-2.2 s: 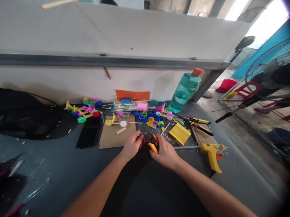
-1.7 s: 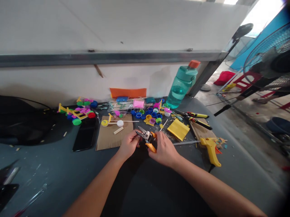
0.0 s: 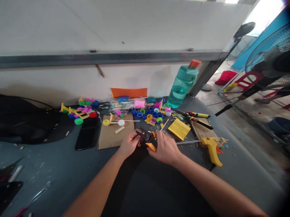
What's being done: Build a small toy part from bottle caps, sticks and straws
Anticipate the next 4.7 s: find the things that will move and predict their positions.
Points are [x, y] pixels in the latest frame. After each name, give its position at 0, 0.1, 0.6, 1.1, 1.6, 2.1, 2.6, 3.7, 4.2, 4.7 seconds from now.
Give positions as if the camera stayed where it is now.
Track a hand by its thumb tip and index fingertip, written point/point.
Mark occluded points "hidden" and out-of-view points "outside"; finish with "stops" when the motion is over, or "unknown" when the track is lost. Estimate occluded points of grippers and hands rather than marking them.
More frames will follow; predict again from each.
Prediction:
right hand: [150, 147]/[155, 139] [149, 147]/[155, 139] [149, 150]/[154, 139] [149, 151]/[153, 140] [149, 153]/[153, 142] [150, 152]/[155, 143] [150, 149]/[155, 142] [149, 154]/[155, 143] [150, 149]/[154, 143] [150, 149]/[153, 139]

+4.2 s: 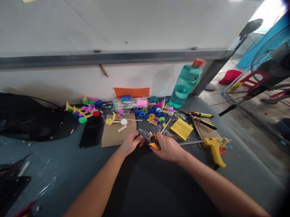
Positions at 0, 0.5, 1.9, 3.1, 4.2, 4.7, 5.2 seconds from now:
left hand: [145, 136]/[144, 140] [144, 134]/[144, 133] [144, 135]/[142, 135] [145, 135]/[143, 136] [144, 135]/[143, 136] [144, 136]/[143, 138] [143, 133]/[143, 134]

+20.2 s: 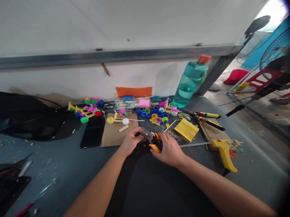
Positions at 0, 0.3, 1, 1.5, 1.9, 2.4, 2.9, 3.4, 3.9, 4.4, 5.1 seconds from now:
orange-handled wire stripper pliers: [152, 139] [152, 139] [154, 136] [152, 139] [151, 140] [155, 136] [160, 132] [159, 132] [153, 137] [153, 138] [152, 141]
left hand: [146, 136]/[145, 135] [147, 136]/[145, 136] [146, 134]/[144, 134] [146, 136]/[145, 136] [146, 136]/[144, 137] [145, 133]/[145, 134] [143, 130]/[145, 125] [144, 130]/[142, 130] [145, 134]/[146, 132] [147, 135]/[146, 135] [146, 135]/[145, 136]
right hand: [153, 149]/[156, 139] [153, 149]/[156, 141] [154, 146]/[159, 140] [153, 149]/[156, 139] [153, 150]/[157, 143] [155, 146]/[160, 141] [157, 143]/[162, 136] [157, 143]/[162, 137] [155, 147]/[157, 135] [154, 148]/[156, 136] [154, 149]/[156, 140]

